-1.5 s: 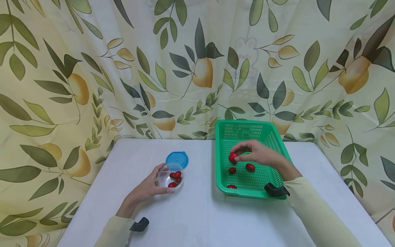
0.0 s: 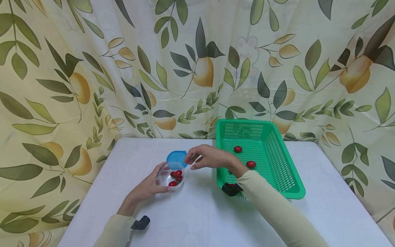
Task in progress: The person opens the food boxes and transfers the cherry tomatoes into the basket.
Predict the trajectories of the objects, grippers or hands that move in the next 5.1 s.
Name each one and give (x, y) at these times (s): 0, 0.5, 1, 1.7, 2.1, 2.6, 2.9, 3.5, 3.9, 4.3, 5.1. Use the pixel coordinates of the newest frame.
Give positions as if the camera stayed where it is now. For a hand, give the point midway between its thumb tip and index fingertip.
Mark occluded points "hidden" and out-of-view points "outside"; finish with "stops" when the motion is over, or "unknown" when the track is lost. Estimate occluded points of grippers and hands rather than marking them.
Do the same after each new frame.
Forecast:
large red cherry tomato: (173, 184) (173, 184) (173, 184) (169, 183) (170, 183) (168, 177) (172, 173) (186, 167) (198, 164) (211, 161) (237, 155)
right hand: (195, 166) (178, 173) (176, 179) (175, 185) (175, 186) (173, 179) (178, 175) (191, 169) (203, 165) (217, 163) (243, 156)

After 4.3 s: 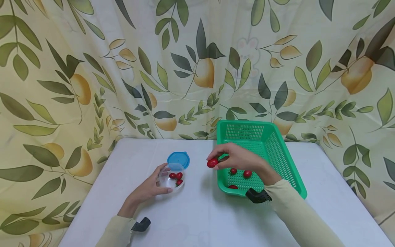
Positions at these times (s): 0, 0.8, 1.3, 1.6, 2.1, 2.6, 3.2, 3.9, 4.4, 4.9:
large red cherry tomato: (212, 163) (238, 157) (247, 154) (249, 152) (270, 186) stops
right hand: (217, 164) (243, 157) (253, 155) (255, 152) (236, 151) (204, 158) (179, 172) (175, 180) (173, 186) (172, 185)

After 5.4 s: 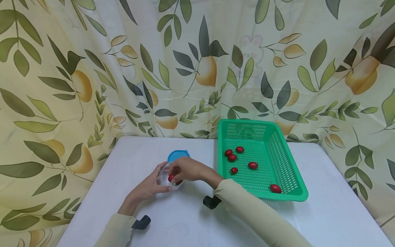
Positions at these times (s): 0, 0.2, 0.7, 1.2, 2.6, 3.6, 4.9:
small red cherry tomato: (171, 178) (175, 176) (193, 165) (214, 161) (239, 165) stops
red cherry tomato with stem: (179, 183) (179, 183) (179, 183) (179, 183) (179, 183) (179, 183) (166, 180)
right hand: (177, 179) (181, 176) (199, 166) (220, 161) (249, 148) (182, 169) (173, 183)

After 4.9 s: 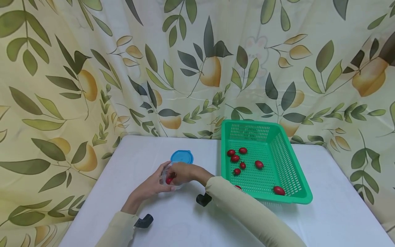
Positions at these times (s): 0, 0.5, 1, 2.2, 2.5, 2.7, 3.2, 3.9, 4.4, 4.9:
red cherry tomato with stem: (169, 180) (174, 173) (192, 164) (232, 155) (241, 154) (245, 154) (254, 155) (252, 172) stops
right hand: (176, 183) (181, 175) (198, 164) (239, 155) (248, 153) (252, 154) (262, 154) (230, 157) (205, 158) (184, 167)

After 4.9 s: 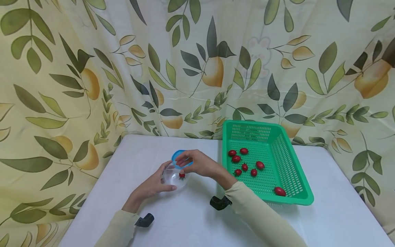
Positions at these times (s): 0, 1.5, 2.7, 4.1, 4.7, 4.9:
red cherry tomato with stem: (182, 175) (171, 181) (178, 173) (205, 161) (225, 157) (232, 157)
right hand: (185, 167) (176, 180) (182, 174) (210, 163) (230, 159) (237, 158)

